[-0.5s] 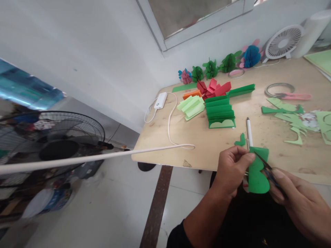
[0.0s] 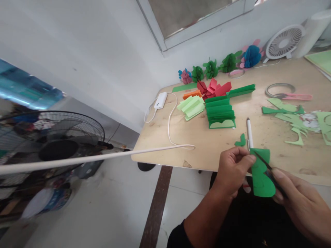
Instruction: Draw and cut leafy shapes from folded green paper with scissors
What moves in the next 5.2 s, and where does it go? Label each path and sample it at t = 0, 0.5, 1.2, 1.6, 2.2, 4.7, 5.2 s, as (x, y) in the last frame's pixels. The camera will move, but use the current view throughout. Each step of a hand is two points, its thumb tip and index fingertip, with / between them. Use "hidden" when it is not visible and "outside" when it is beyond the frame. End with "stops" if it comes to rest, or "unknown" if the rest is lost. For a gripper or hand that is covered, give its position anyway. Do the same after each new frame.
folded green paper cutout: (262, 173) (260, 173) (259, 175) (257, 175) (257, 177) (255, 158) (254, 153)
thread snip scissors: hidden hidden (271, 174) (271, 174) (272, 175) (285, 156) (288, 158)
left hand: (260, 155)/(251, 162) (260, 153)/(251, 161) (260, 153)/(252, 161) (258, 156)/(252, 161) (258, 157)/(251, 161) (256, 156)/(252, 160) (253, 154)/(249, 155)

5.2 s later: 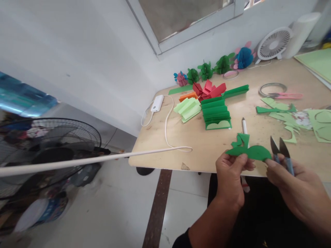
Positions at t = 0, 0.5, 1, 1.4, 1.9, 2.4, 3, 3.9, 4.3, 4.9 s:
folded green paper cutout: (250, 152) (243, 148) (243, 147) (244, 147) stops
thread snip scissors: (283, 156) (283, 165) (266, 174) (265, 170) (266, 169) (266, 168) stops
left hand: (248, 154)/(245, 155) (246, 149)/(245, 151) (245, 148)/(245, 150) (247, 147)/(248, 150) (248, 147)/(249, 150) stops
right hand: (266, 161)/(275, 173) (283, 158)/(270, 168) (264, 170)/(265, 187) (265, 166)/(267, 186) (266, 164)/(267, 185) (266, 163)/(267, 185) (266, 164)/(269, 186) (266, 164)/(268, 184) (267, 162)/(270, 186) (267, 163)/(272, 188)

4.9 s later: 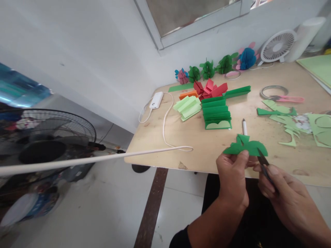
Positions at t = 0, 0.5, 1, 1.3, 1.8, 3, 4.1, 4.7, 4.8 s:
folded green paper cutout: (246, 148) (246, 149) (245, 149) (244, 148) (245, 149) (244, 148) (254, 156) (253, 154) (247, 150)
thread snip scissors: (265, 169) (265, 169) (264, 171) (264, 171) (265, 171) (263, 173) (281, 160) (278, 157) (286, 166)
left hand: (251, 150)/(251, 151) (251, 149)/(250, 152) (249, 148)/(246, 152) (249, 148)/(246, 152) (248, 148)/(245, 153) (249, 142)/(242, 151) (264, 154)/(250, 161) (256, 156)/(248, 163) (251, 153)/(245, 160)
right hand: (267, 166)/(271, 191) (266, 167)/(271, 190) (265, 169)/(271, 193) (265, 169)/(268, 189) (264, 170)/(261, 184) (263, 169)/(265, 189) (263, 164)/(269, 174) (267, 162)/(272, 172) (282, 162)/(273, 170)

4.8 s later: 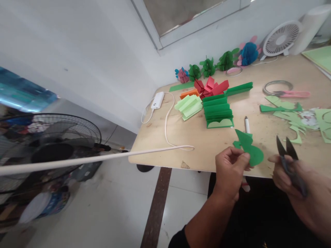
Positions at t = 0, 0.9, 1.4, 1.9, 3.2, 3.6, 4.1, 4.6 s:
folded green paper cutout: (250, 149) (246, 143) (250, 147) stops
thread snip scissors: (290, 164) (266, 175) (270, 174) (267, 170) (266, 169) (266, 169) stops
right hand: (286, 160)/(277, 168) (268, 175)/(262, 180) (271, 167)/(273, 188) (270, 166)/(275, 190) (266, 165)/(276, 194) (268, 165)/(277, 192) (268, 169)/(272, 190) (267, 169)/(264, 187)

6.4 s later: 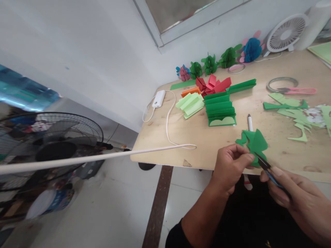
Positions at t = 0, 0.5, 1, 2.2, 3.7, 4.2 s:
folded green paper cutout: (257, 148) (257, 148) (259, 148) (262, 152) (265, 154) (261, 148)
left hand: (264, 153)/(251, 160) (261, 154)/(250, 159) (258, 154)/(250, 158) (258, 155)/(252, 159) (261, 156)/(253, 159) (268, 160)/(251, 157)

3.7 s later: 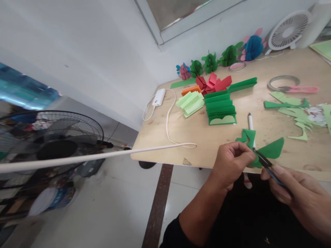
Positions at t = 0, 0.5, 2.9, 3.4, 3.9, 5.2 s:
folded green paper cutout: (265, 153) (261, 147) (267, 133) (259, 127) (265, 129) (266, 130)
thread snip scissors: (271, 170) (271, 167) (281, 141) (282, 151) (273, 158) (272, 158)
left hand: (261, 155)/(253, 158) (269, 159)/(251, 155) (261, 141)/(250, 144) (253, 135)/(247, 141) (258, 138)/(250, 142) (260, 140)/(247, 141)
right hand: (271, 165)/(269, 186) (274, 164)/(272, 182) (264, 141)/(264, 146) (283, 147)/(272, 155) (273, 157)/(269, 171) (272, 155)/(267, 165)

